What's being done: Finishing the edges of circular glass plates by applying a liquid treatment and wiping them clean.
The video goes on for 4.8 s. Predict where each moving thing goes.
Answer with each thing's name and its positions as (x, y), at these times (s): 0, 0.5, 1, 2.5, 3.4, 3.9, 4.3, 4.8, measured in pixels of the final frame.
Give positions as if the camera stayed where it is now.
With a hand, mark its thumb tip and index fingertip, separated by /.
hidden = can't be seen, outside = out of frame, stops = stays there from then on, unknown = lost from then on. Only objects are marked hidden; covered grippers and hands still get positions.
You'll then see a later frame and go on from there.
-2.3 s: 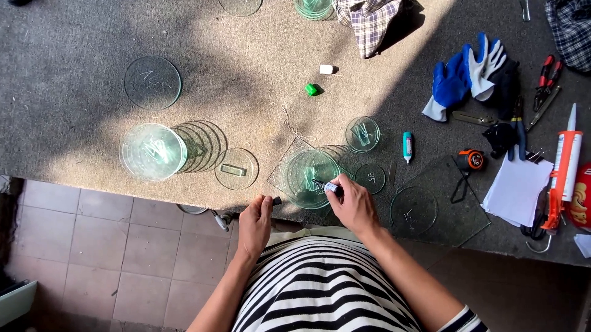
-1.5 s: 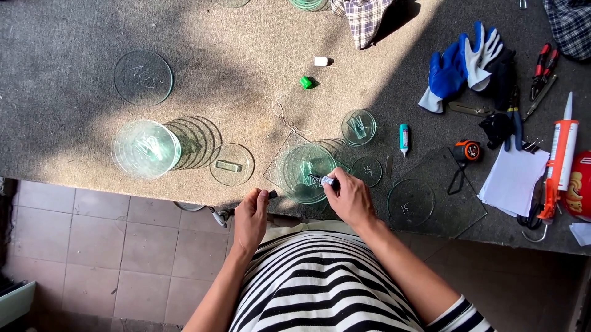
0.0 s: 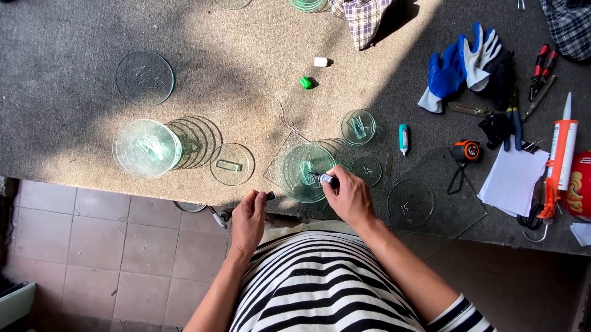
small black glue bottle with white label: (327, 180) (327, 180) (327, 179) (328, 182) (333, 175) (335, 188) (335, 197) (346, 194)
small black bottle cap: (270, 196) (270, 196) (270, 195) (273, 188) (277, 187) (310, 186) (317, 198) (333, 189)
left hand: (263, 194)/(265, 208) (263, 195)/(265, 207) (262, 194)/(265, 207) (266, 189)/(269, 197) (273, 190)/(270, 194) (301, 190)/(299, 187) (308, 202)/(304, 200) (318, 195)/(316, 193)
right hand: (325, 182)/(329, 180) (325, 183)/(329, 181) (326, 183)/(329, 181) (323, 185)/(328, 180) (332, 182)/(333, 176) (333, 195)/(331, 183) (332, 205)/(335, 197) (337, 201)/(338, 196)

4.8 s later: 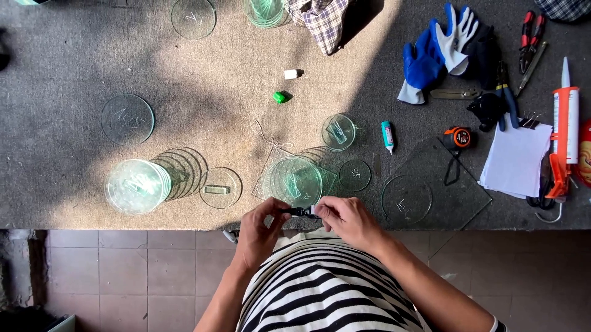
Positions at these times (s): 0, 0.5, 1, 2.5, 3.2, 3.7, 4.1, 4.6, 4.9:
small black glue bottle with white label: (312, 212) (334, 211) (409, 121) stops
small black bottle cap: (293, 211) (320, 200) (418, 112) stops
round glass plate with rectangular glass block: (221, 187) (221, 187) (221, 187) (292, 184) stops
left hand: (292, 214)/(290, 211) (306, 203)/(310, 203) (243, 200)/(203, 175) (270, 198)/(268, 191) stops
right hand: (313, 216)/(316, 209) (330, 213)/(327, 217) (401, 132)/(407, 125) (313, 182)/(308, 173) stops

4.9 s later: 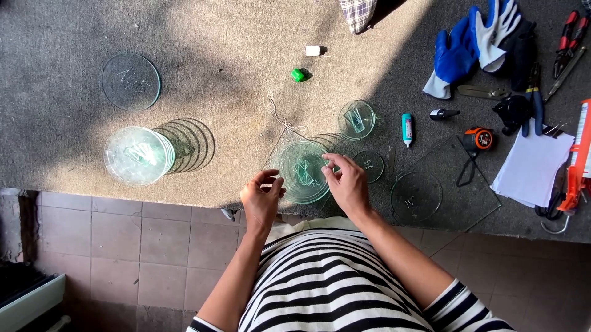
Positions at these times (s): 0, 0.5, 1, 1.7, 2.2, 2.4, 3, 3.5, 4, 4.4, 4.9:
right hand: (326, 169)/(324, 160) (327, 169)/(325, 160) (327, 170)/(325, 161) (326, 169)/(325, 160) (334, 166)/(328, 158) (337, 165)/(331, 157) (326, 169)/(327, 159) stops

